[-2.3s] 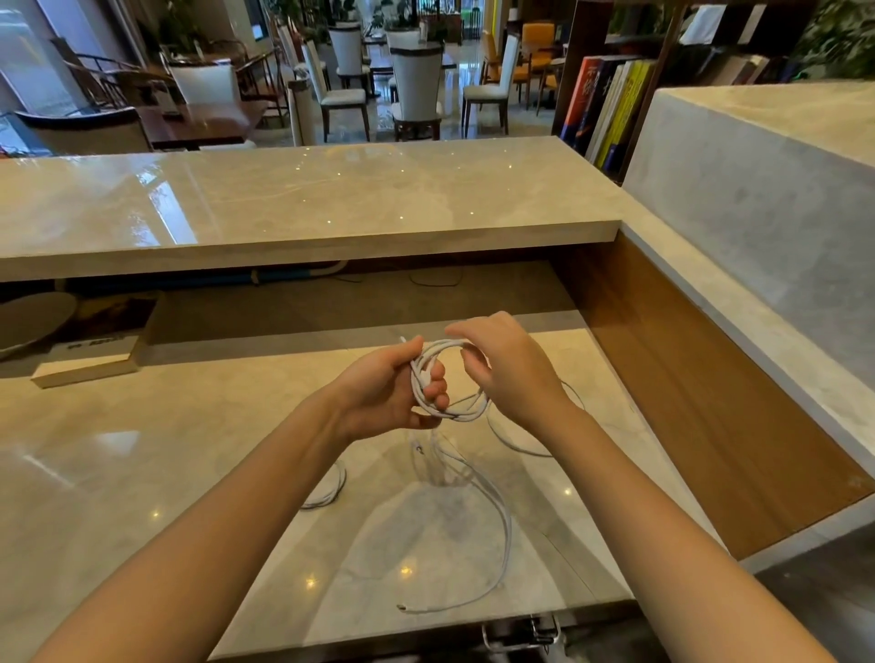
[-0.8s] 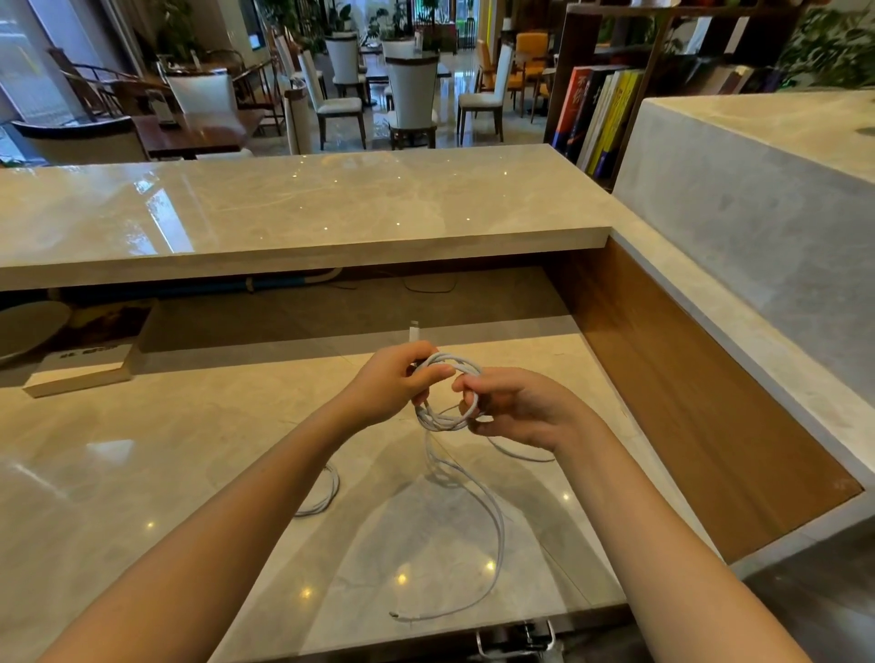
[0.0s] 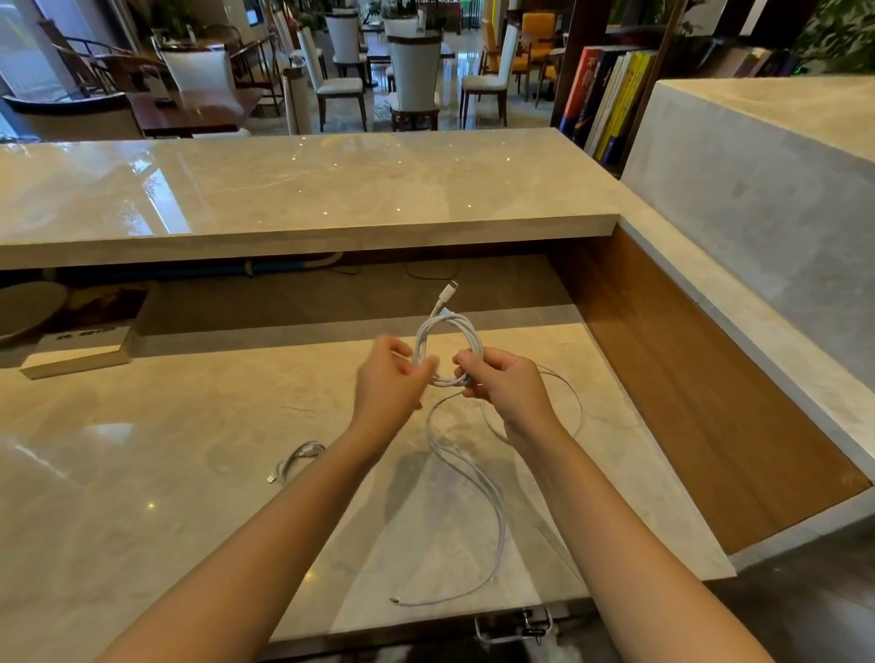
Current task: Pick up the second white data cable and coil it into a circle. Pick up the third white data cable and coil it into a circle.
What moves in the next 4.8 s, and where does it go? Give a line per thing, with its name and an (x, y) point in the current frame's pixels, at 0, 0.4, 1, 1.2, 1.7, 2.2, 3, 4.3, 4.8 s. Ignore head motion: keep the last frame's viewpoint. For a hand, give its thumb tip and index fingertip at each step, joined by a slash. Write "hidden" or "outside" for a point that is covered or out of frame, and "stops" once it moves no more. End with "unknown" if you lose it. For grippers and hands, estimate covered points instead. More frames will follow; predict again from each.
white data cable: (448, 347) (456, 355) (465, 355) (453, 353) (446, 352) (445, 361) (425, 386) (287, 476) (308, 484)
white data cable: (472, 468) (472, 468) (472, 468) (472, 468) (472, 468) (472, 468) (472, 468) (472, 468) (442, 435)
left hand: (431, 357)/(412, 350) (426, 372)/(422, 359) (422, 354)/(434, 356) (400, 355)/(413, 348) (420, 367)/(443, 363) (433, 365)/(446, 381) (425, 360)/(423, 361) (276, 444)/(276, 442) (425, 445)/(436, 452)
right hand: (459, 354)/(451, 363) (474, 354)/(461, 365) (486, 359)/(476, 366) (474, 355)/(463, 357) (469, 349)/(461, 345) (471, 343)/(479, 306) (447, 372)/(432, 379) (360, 441)/(361, 428) (457, 452)/(452, 474)

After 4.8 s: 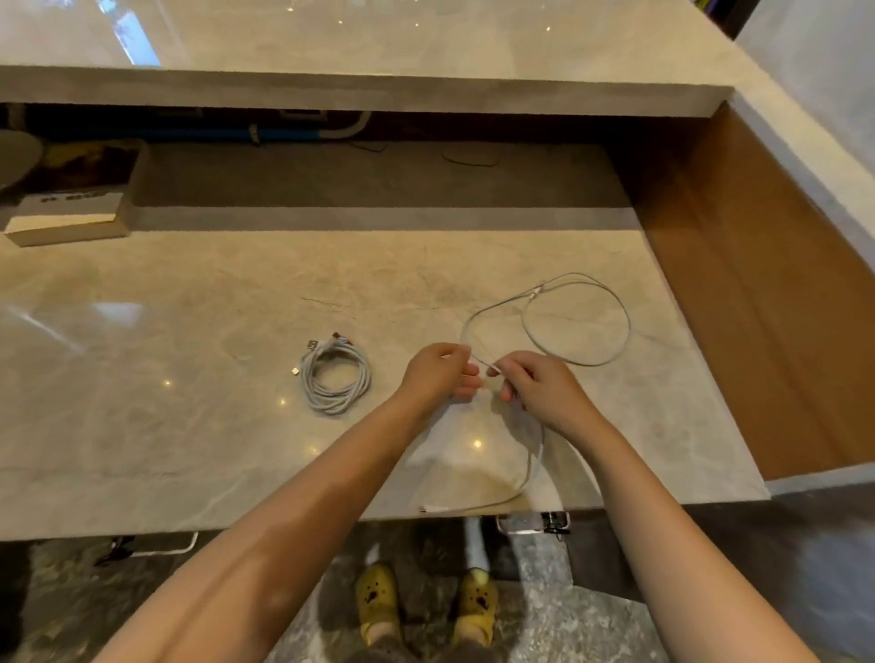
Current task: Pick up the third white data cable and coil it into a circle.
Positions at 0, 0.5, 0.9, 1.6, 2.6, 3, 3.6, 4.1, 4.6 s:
white data cable: (499, 342) (515, 341) (514, 310) (703, 172) (675, 179) (654, 112) (542, 150) (602, 234) (580, 176)
left hand: (464, 351)/(474, 359) (477, 325)/(480, 317) (464, 297)/(472, 287) (591, 172)/(631, 206) (567, 192)/(581, 254) (569, 51)/(595, 69) (542, 178)/(543, 214) (541, 162)/(558, 204) (491, 132)/(513, 146)
right hand: (499, 361)/(491, 383) (515, 368)/(497, 386) (550, 366)/(549, 366) (690, 185)/(671, 207) (637, 164)/(618, 155) (607, 208)/(581, 256) (552, 249)/(537, 240) (582, 190)/(547, 232) (583, 211)/(557, 230)

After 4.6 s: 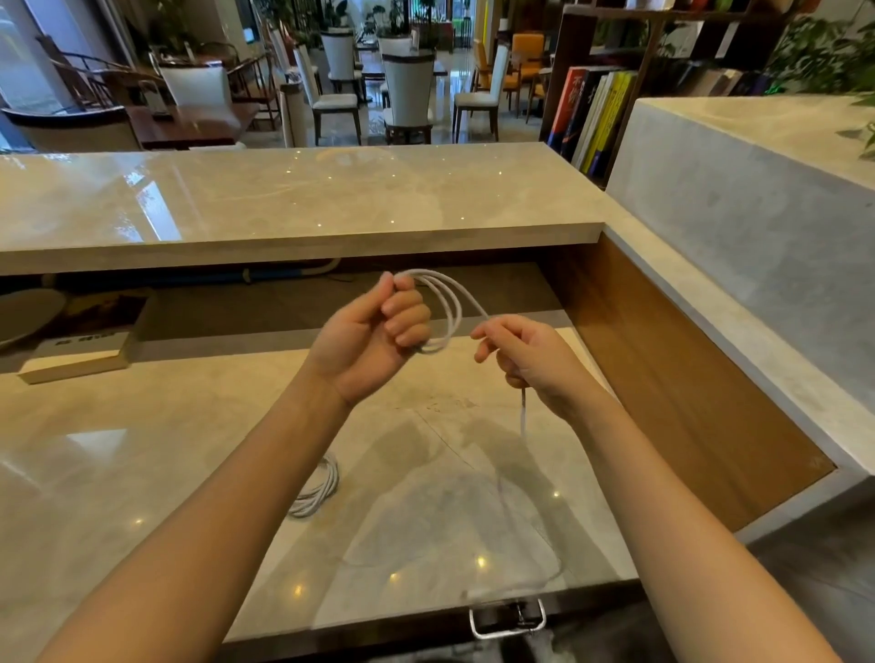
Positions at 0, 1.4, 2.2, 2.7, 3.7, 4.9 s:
white data cable: (435, 310) (442, 363) (432, 383) (420, 379) (421, 366) (419, 380)
left hand: (402, 279)/(413, 288) (428, 344)/(454, 336) (432, 351)/(446, 362) (405, 343)/(423, 365) (411, 334)/(416, 348) (419, 342)/(426, 368)
right hand: (484, 322)/(468, 337) (464, 327)/(457, 351) (440, 343)/(427, 349) (456, 357)/(455, 367) (435, 358)/(420, 370) (433, 391)/(434, 394)

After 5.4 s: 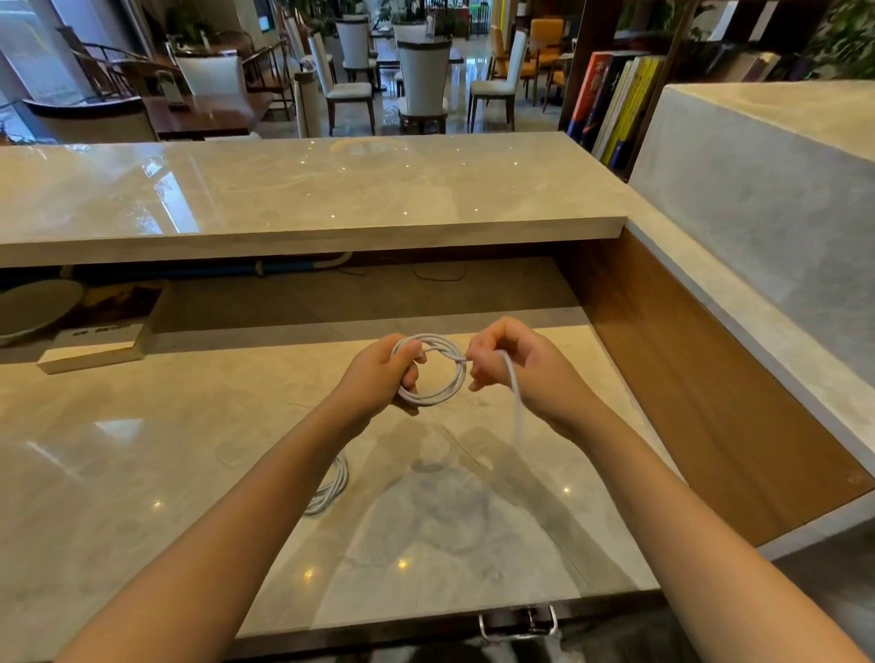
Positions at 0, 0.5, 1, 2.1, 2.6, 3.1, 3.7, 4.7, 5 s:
white data cable: (431, 369) (441, 351) (442, 350) (462, 353) (452, 359) (452, 350) (442, 389) (437, 395) (432, 397)
left hand: (418, 337)/(428, 361) (416, 314)/(431, 336) (411, 308)/(434, 319) (447, 331)/(460, 342) (431, 338)/(437, 326) (407, 318)/(418, 317) (433, 357)/(446, 363) (428, 357)/(447, 375) (424, 360)/(443, 376)
right hand: (467, 353)/(471, 358) (463, 381)/(469, 382) (470, 375)/(455, 388) (482, 339)/(471, 357) (476, 351)/(463, 365) (479, 351)/(482, 353) (455, 361)/(445, 349) (448, 363)/(457, 346) (444, 382)/(454, 371)

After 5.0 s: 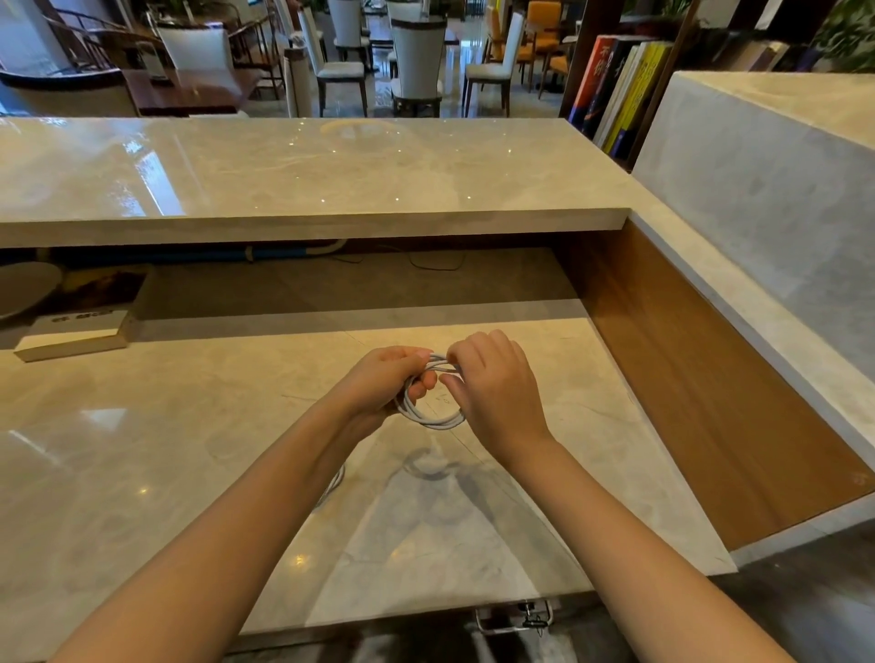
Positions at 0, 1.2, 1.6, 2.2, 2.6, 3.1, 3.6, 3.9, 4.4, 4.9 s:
white data cable: (335, 483) (335, 483) (335, 483) (335, 483) (335, 483) (335, 483) (335, 483) (318, 482) (323, 465) (389, 425)
white data cable: (433, 392) (444, 399) (443, 386) (435, 380) (418, 385) (375, 412) (315, 457) (310, 466) (316, 455) (383, 419)
white data cable: hidden hidden hidden hidden hidden hidden hidden (310, 484) (316, 466) (381, 427)
left hand: (425, 354)/(446, 370) (455, 373)/(454, 359) (437, 352)/(449, 355) (426, 364)/(427, 346) (406, 371)/(409, 348) (372, 376)/(376, 363) (292, 441)/(299, 435) (286, 445)/(275, 440) (291, 424)/(291, 437) (363, 393)/(364, 396)
right hand: (446, 376)/(457, 365) (455, 346)/(453, 350) (461, 346)/(461, 349) (446, 374)/(439, 366) (429, 374)/(422, 364) (387, 400)/(378, 397) (330, 441)/(330, 435) (327, 444)/(330, 430) (327, 437)/(320, 431) (396, 409)/(404, 401)

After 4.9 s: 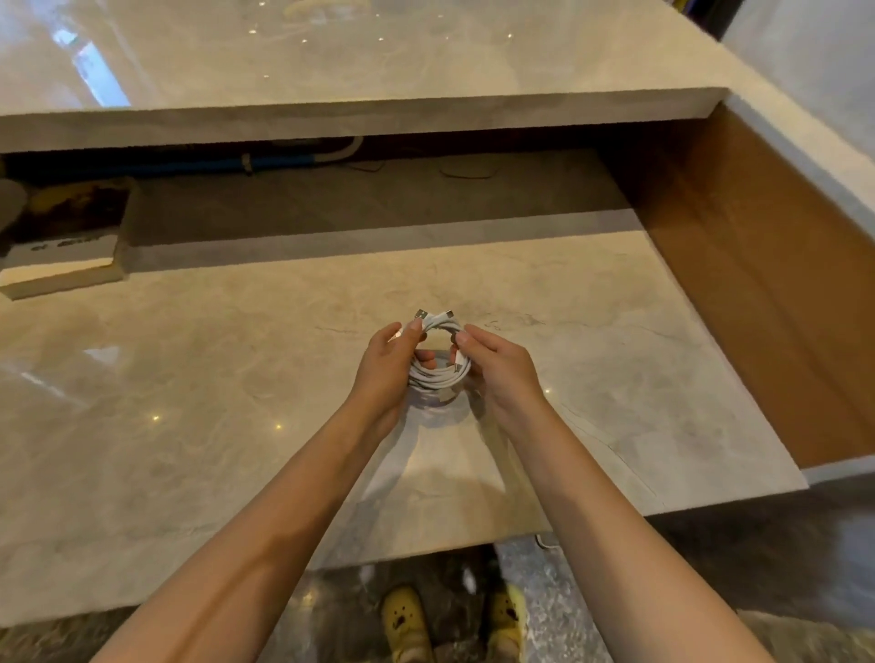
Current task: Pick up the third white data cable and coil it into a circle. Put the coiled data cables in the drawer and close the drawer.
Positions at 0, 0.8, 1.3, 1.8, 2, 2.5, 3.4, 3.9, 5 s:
white data cable: (437, 357) (550, 459) (552, 470) (547, 466) (548, 467) (543, 490) (574, 591) (553, 575) hidden
white data cable: (437, 351) (563, 468) (567, 478) (559, 474) (561, 476) (557, 502) (593, 607) (568, 589) hidden
white data cable: (436, 360) (562, 474) (565, 484) (556, 480) (558, 481) (555, 506) (591, 612) (567, 594) hidden
wooden drawer with metal handle: (547, 540) (547, 540) (547, 540) (569, 525) (584, 543) (623, 600) (639, 640) (633, 634) (589, 552)
left hand: (415, 323)/(410, 326) (542, 437)/(565, 448) (542, 442)/(560, 453) (545, 448)/(523, 437) (542, 450)/(532, 439) (534, 481)/(513, 459) (579, 575)/(566, 549) (559, 575)/(528, 540) (527, 491)/(514, 439)
right hand: (455, 340)/(458, 330) (587, 456)/(573, 443) (617, 553)/(601, 550) (596, 541)/(578, 532) (607, 575)/(592, 566) outside/(685, 651) outside outside (600, 606)/(596, 601)

